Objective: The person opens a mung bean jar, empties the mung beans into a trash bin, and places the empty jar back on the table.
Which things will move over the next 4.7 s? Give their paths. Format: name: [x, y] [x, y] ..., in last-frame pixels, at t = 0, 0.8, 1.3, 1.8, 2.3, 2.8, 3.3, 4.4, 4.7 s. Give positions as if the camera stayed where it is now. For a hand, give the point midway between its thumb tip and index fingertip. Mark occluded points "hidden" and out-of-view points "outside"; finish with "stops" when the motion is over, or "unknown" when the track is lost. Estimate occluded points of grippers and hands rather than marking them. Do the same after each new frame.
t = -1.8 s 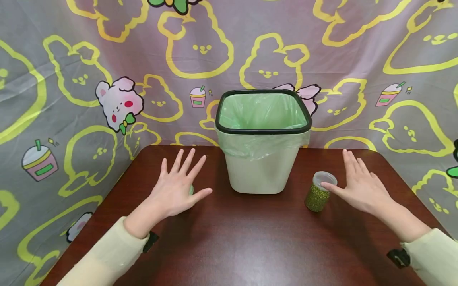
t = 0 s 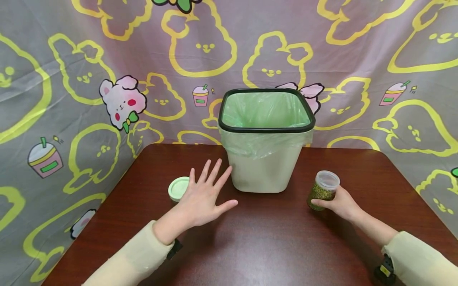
clear jar of mung beans: [323, 191] [327, 188] [334, 177] [341, 175] [341, 174] [337, 175] [334, 175] [330, 174] [329, 173]
translucent round jar lid: [328, 179] [332, 172] [336, 160] [335, 156] [330, 158] [320, 162] [315, 165] [308, 166] [307, 165]
right hand: [317, 193] [322, 187] [328, 178] [335, 175] [333, 178] [332, 184] [332, 186] [325, 184] [324, 183]

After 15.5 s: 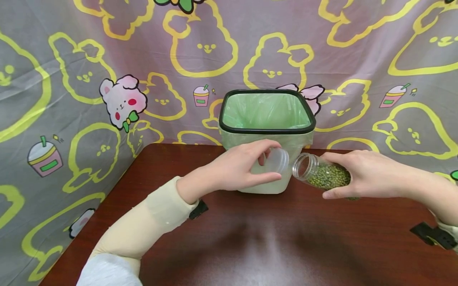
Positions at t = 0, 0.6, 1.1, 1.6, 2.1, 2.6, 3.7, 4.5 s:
translucent round jar lid: [277, 161] [241, 189] [225, 209] [221, 213] stops
left hand: [280, 163] [244, 190] [226, 211] [221, 216] [220, 218] [222, 212] [220, 106] [244, 115]

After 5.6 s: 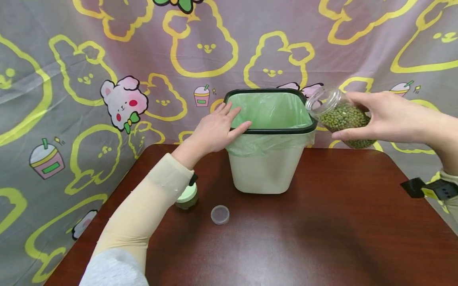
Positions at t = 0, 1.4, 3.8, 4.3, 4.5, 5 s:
clear jar of mung beans: [341, 117] [294, 83] [293, 78] [293, 77] [293, 77] [294, 69]
right hand: [343, 129] [289, 84] [299, 81] [299, 81] [299, 81] [300, 73]

